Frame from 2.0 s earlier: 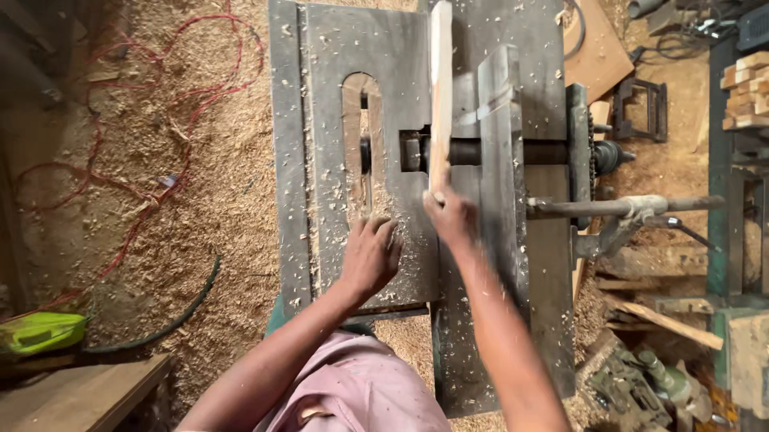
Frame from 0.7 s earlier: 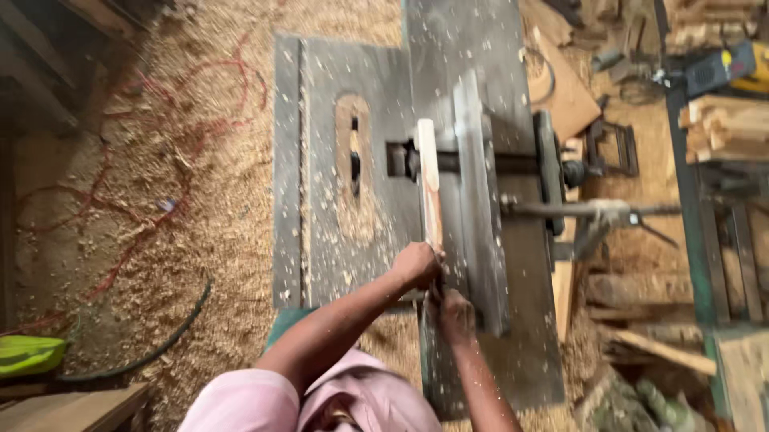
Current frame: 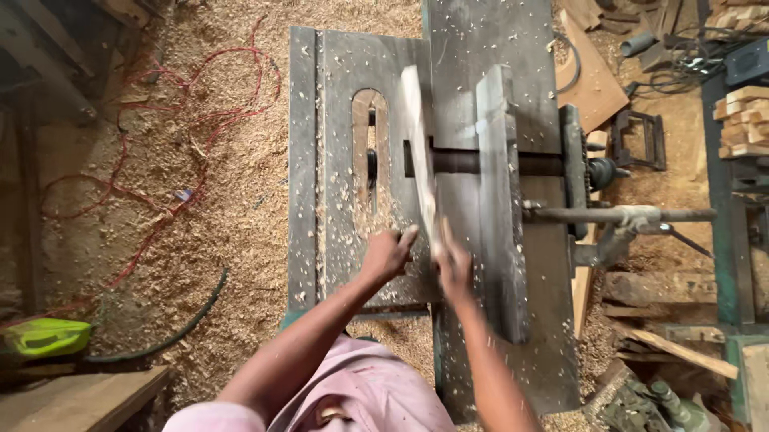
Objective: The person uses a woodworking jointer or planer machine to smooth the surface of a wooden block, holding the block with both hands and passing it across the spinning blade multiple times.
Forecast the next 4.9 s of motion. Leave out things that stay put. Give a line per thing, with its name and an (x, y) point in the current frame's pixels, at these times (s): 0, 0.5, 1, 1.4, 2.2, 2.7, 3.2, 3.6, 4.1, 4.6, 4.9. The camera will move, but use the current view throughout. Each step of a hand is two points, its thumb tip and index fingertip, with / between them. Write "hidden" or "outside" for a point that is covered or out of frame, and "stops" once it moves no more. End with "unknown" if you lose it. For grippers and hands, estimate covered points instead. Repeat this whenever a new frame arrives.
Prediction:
long pale wooden block: (423, 166) (444, 274) (447, 236) (453, 194) (441, 131) (440, 279) (447, 248) (451, 222) (455, 191) (452, 117) (422, 185)
left hand: (412, 226)/(407, 253) (461, 316)/(449, 331) (464, 279)/(444, 290) (467, 244)/(449, 251) (401, 254)/(390, 269) (459, 329)/(444, 342) (461, 293)/(443, 306) (459, 273)/(446, 276) (462, 242)/(448, 245) (412, 251)/(396, 269) (415, 232)/(414, 246)
right hand: (440, 248)/(447, 218) (447, 365)/(465, 339) (446, 323)/(458, 310) (447, 286)/(456, 286) (437, 218)/(451, 196) (445, 374)/(465, 345) (448, 337)/(455, 310) (448, 314)/(452, 300) (448, 283)/(453, 277) (446, 197)/(461, 171) (441, 267)/(433, 276)

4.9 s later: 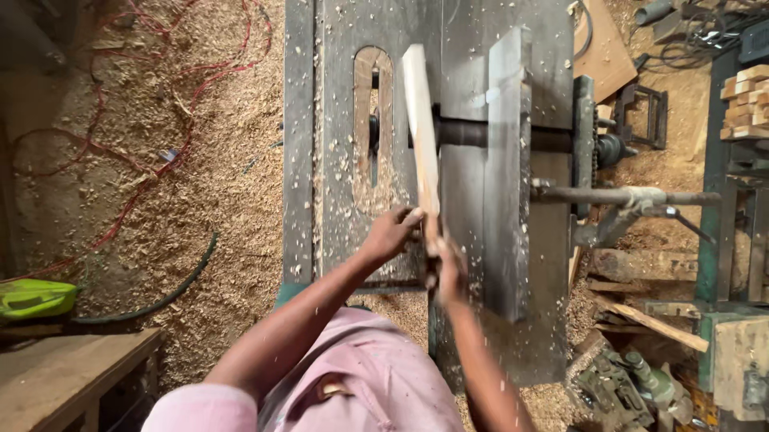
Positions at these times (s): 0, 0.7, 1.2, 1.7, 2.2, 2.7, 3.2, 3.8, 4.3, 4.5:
long pale wooden block: (425, 162) (446, 236) (450, 191) (459, 104) (420, 202) (452, 259) (453, 249) (449, 246) (453, 204) (454, 181)
left hand: (417, 211)/(414, 225) (454, 276)/(444, 286) (451, 233)/(437, 239) (402, 250)/(388, 257) (429, 247)/(416, 255) (457, 293)/(443, 283) (456, 285)/(447, 292) (458, 282)/(443, 303) (461, 239)/(441, 255) (462, 218)/(444, 233)
right hand: (441, 248)/(433, 256) (434, 324)/(454, 297) (442, 278)/(460, 251) (445, 191)/(464, 160) (440, 288)/(442, 263) (454, 347)/(454, 328) (437, 335)/(462, 309) (432, 335)/(451, 308) (438, 288)/(454, 260) (441, 263)/(455, 236)

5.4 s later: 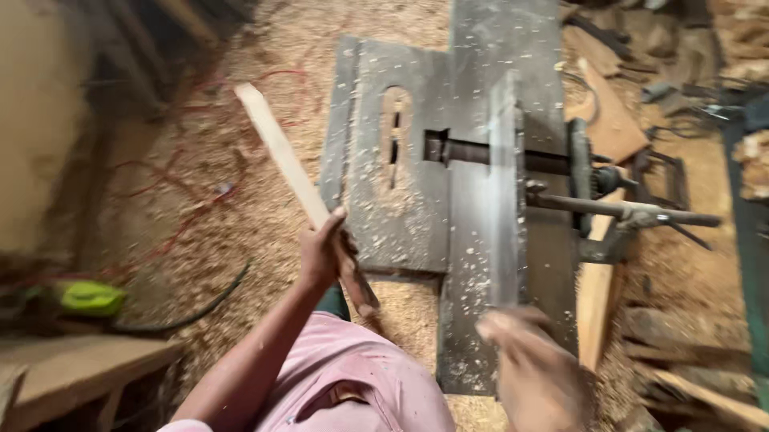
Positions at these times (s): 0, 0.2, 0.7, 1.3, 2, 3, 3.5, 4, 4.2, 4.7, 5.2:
long pale wooden block: (308, 198) (195, 218) (59, 262) (176, 201) outside (451, 41) (446, 190) (440, 219) (439, 180) (435, 132) (442, 222)
left hand: (341, 214)/(340, 222) (250, 235)/(251, 232) (122, 261)/(128, 269) (172, 203)/(173, 188) (345, 14)/(355, 13) outside (428, 34)/(426, 45) (450, 86)/(455, 100) (427, 130)/(444, 140) (434, 106)/(436, 108) (460, 106)/(462, 121)
right hand: (459, 319)/(460, 295) (454, 343)/(459, 309) (280, 300)/(301, 241) (216, 196)/(244, 127) (328, 31)/(354, 16) outside (421, 129)/(422, 155) (440, 144)/(430, 164) (432, 116)/(420, 115) (442, 68)/(425, 89) (438, 151)/(431, 182)

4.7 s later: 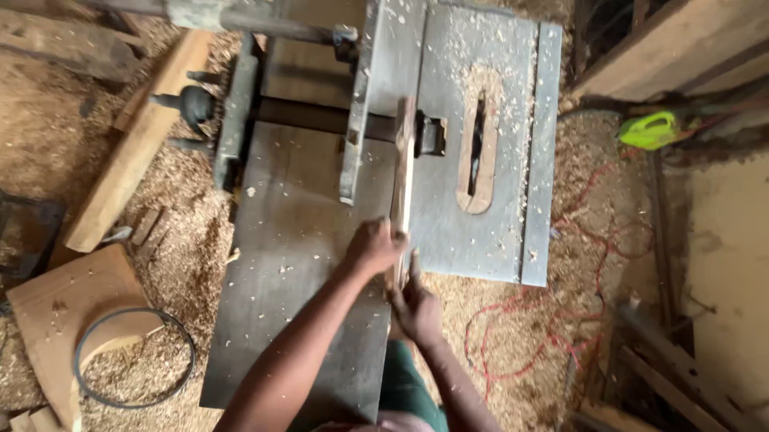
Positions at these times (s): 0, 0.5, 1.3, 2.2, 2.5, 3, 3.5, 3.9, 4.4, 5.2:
long pale wooden block: (402, 198) (405, 89) (399, 174) (390, 190) (396, 158) (393, 148) (392, 192) (405, 92) (394, 165) (398, 97)
left hand: (399, 236)/(391, 240) (391, 198)/(383, 188) (405, 205)/(393, 212) (397, 236)/(387, 243) (410, 207)/(391, 214) (407, 178)/(386, 183) (400, 230)/(380, 233) (399, 182)/(386, 176) (401, 209)/(389, 218) (407, 181)/(384, 177)
right hand: (386, 289)/(408, 258) (388, 193)/(407, 144) (391, 264)/(419, 231) (379, 291)/(387, 291) (384, 263)/(393, 259) (381, 245)/(386, 239) (381, 291)/(397, 261) (393, 191)/(404, 145) (374, 262)/(387, 254) (387, 190)/(399, 159)

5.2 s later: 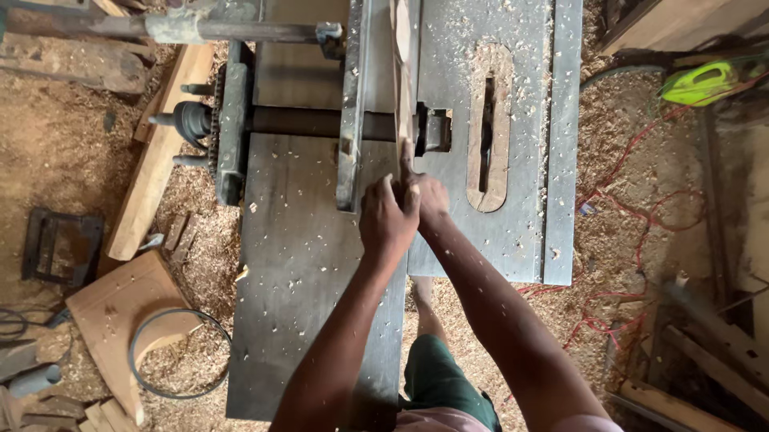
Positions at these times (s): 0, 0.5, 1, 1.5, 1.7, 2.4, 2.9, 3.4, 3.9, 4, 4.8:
long pale wooden block: (402, 86) (403, 165) (407, 143) (407, 103) (403, 166) (411, 91) (407, 180) (411, 128) (406, 114) (407, 136) (399, 142)
left hand: (415, 184)/(391, 178) (412, 222)/(405, 224) (402, 187)/(401, 203) (404, 179)/(387, 177) (418, 202)/(398, 203) (408, 186)/(389, 173) (417, 222)/(401, 225) (409, 179)/(406, 201) (416, 167)/(399, 174) (421, 182)/(406, 189) (403, 193)/(406, 207)
right hand: (398, 188)/(409, 153) (398, 269)/(407, 273) (396, 242)/(403, 206) (401, 210)/(408, 187) (394, 269)/(402, 262) (406, 187)/(416, 136) (397, 274)/(407, 276) (405, 226)/(415, 192) (398, 217)/(411, 208) (398, 239)/(409, 239) (395, 240)/(405, 201)

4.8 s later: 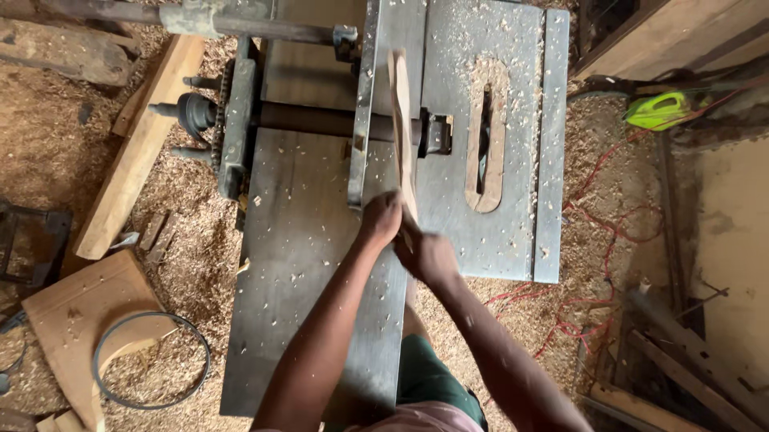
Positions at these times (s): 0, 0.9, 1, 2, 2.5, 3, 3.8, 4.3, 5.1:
long pale wooden block: (404, 146) (402, 199) (407, 187) (407, 192) (412, 109) (406, 216) (498, 426) (660, 332) (664, 59)
left hand: (406, 194)/(406, 209) (406, 248)/(397, 251) (409, 230)/(399, 233) (410, 227)/(397, 230) (402, 214)/(391, 204) (411, 238)/(394, 225) (501, 421)/(508, 395) (647, 352)/(674, 334) (573, 66)/(544, 49)
right hand: (396, 240)/(407, 202) (390, 304)/(403, 273) (401, 285)/(419, 250) (401, 285)/(418, 248) (392, 209)/(411, 167) (384, 315)/(407, 276) outside (675, 395)/(652, 371) (659, 88)/(636, 89)

